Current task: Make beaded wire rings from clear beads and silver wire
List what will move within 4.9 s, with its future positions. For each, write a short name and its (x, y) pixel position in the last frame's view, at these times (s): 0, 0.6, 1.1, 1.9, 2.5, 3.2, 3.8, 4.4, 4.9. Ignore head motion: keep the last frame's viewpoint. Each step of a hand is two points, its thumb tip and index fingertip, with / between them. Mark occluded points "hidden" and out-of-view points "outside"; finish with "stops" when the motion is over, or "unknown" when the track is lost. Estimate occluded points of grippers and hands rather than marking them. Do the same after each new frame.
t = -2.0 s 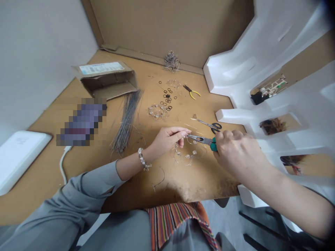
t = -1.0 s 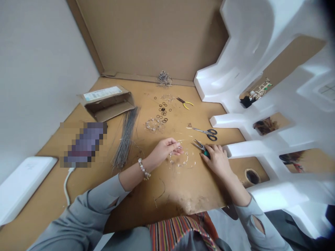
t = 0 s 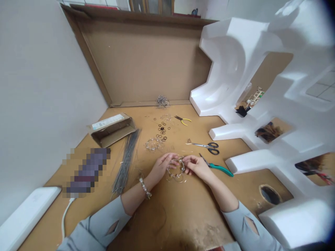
beaded wire ring: (177, 168) (179, 162) (181, 164) (180, 163) (180, 164) (181, 161) (182, 156) (182, 153) (187, 160)
left hand: (173, 155)/(177, 155) (173, 155)/(175, 154) (175, 157)/(177, 156) (172, 156)/(176, 154) (173, 156)/(176, 154) (172, 156)/(176, 155) (177, 160)/(177, 160) (174, 160)/(176, 160) (176, 167)/(181, 165)
right hand: (184, 163)/(183, 162) (188, 162)/(188, 155) (191, 164)/(184, 157) (192, 163)/(183, 155) (192, 163)/(183, 155) (189, 159)/(188, 152) (194, 157)/(190, 150) (191, 158)/(194, 144) (178, 170)/(194, 142)

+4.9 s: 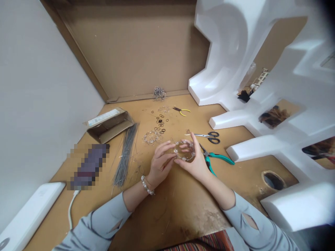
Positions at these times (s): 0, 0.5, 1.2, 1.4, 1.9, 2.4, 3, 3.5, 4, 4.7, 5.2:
beaded wire ring: (184, 151) (181, 152) (179, 152) (178, 158) (177, 161) (174, 165) (179, 162) (179, 160) (178, 168) (178, 155) (178, 160)
left hand: (174, 158)/(178, 155) (179, 163)/(173, 141) (173, 150)/(175, 144) (171, 149)/(174, 145) (172, 149)/(178, 149) (172, 151)/(177, 150) (172, 149)/(178, 152) (172, 151)/(175, 154) (173, 166)/(174, 156) (172, 152)/(173, 143) (177, 155)/(179, 146)
right hand: (176, 161)/(192, 132) (177, 163)/(186, 134) (180, 157)/(186, 136) (182, 150)/(181, 144) (183, 151)/(180, 147) (180, 156)/(177, 151) (184, 153)/(180, 148) (184, 151)/(182, 146) (191, 155)/(188, 154) (186, 153)/(183, 148) (183, 158)/(176, 155)

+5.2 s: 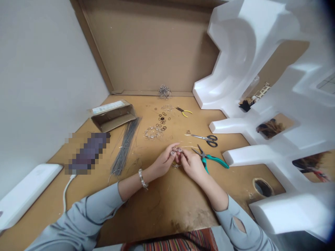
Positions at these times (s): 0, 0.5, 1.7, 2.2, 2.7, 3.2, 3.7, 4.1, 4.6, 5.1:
beaded wire ring: (177, 157) (176, 158) (178, 161) (178, 164) (178, 169) (178, 161) (175, 158) (174, 161) (173, 166) (172, 164)
left hand: (177, 152)/(179, 144) (177, 151)/(179, 150) (184, 167)/(188, 151) (185, 175)/(196, 166) (185, 180)/(194, 160) (178, 153)/(176, 151) (175, 158)/(174, 155) (170, 160)/(172, 157) (167, 157)/(170, 155) (167, 166)/(173, 162)
right hand: (181, 156)/(176, 152) (169, 171)/(179, 138) (170, 167)/(169, 154) unknown

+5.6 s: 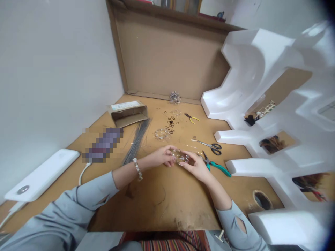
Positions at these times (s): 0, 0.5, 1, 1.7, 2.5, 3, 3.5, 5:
beaded wire ring: (179, 157) (171, 161) (173, 165) (174, 166) (172, 178) hidden hidden (170, 172)
left hand: (177, 158)/(177, 151) (168, 158)/(172, 157) (170, 162)/(173, 162) (172, 166)/(175, 163) (179, 183)/(183, 169) (179, 186)/(185, 170) (180, 188)/(185, 168) (166, 172)/(169, 167)
right hand: (181, 163)/(180, 151) (175, 165)/(172, 156) (170, 179)/(178, 146) (168, 171)/(175, 153) unknown

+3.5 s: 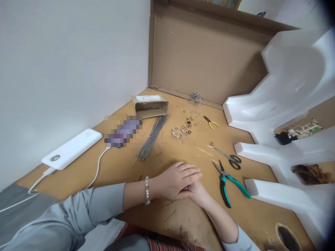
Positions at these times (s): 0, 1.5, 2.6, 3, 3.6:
left hand: (194, 198)/(203, 177) (179, 175)/(182, 170) (185, 185)/(182, 185) (179, 178)/(192, 175) (178, 179)/(189, 173)
right hand: (177, 189)/(174, 174) (185, 175)/(183, 176) (195, 173)/(191, 173) (198, 166)/(197, 168) (197, 185)/(196, 177)

